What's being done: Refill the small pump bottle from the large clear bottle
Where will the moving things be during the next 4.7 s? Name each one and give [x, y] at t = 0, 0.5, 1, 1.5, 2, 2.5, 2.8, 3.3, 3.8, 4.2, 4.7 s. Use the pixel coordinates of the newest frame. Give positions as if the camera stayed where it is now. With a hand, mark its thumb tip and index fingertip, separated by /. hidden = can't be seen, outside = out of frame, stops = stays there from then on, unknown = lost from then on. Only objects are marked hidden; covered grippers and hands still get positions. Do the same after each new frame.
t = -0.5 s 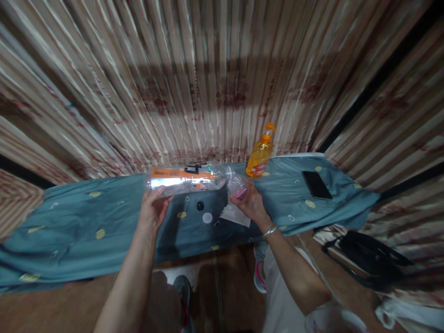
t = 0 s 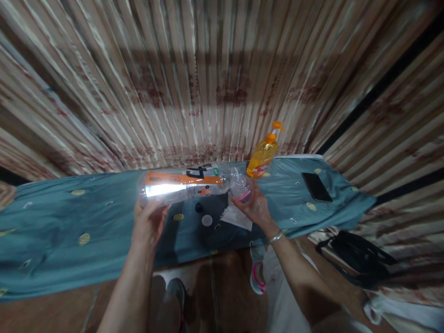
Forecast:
left hand: [167, 194]/[156, 182] [169, 196]/[151, 174] [168, 196]/[154, 178] [170, 195]/[155, 177] [170, 195]/[154, 175] [170, 195]/[158, 179] [171, 195]/[157, 178] [174, 196]/[158, 179] [174, 195]/[163, 182] stops

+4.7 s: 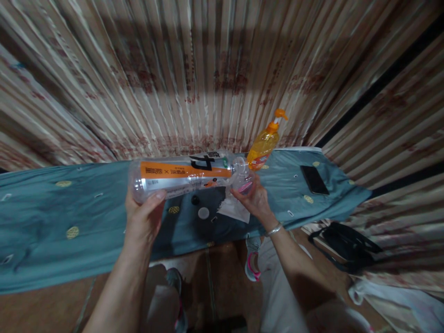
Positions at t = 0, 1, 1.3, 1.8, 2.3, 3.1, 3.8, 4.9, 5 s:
left hand: [168, 188]/[153, 172] [170, 188]/[152, 168] [171, 188]/[149, 167] [172, 188]/[151, 165] [173, 189]/[150, 165] stops

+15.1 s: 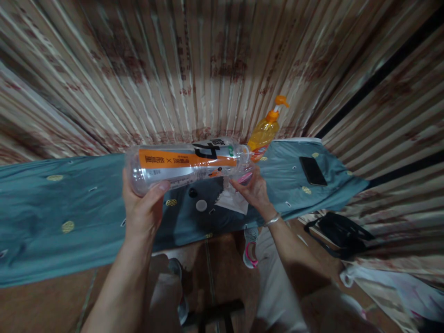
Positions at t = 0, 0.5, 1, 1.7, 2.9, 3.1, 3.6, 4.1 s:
left hand: [171, 182]/[146, 161] [171, 181]/[145, 158] [170, 179]/[146, 156] [168, 178]/[141, 150] [172, 180]/[148, 162] [171, 181]/[147, 162] stops

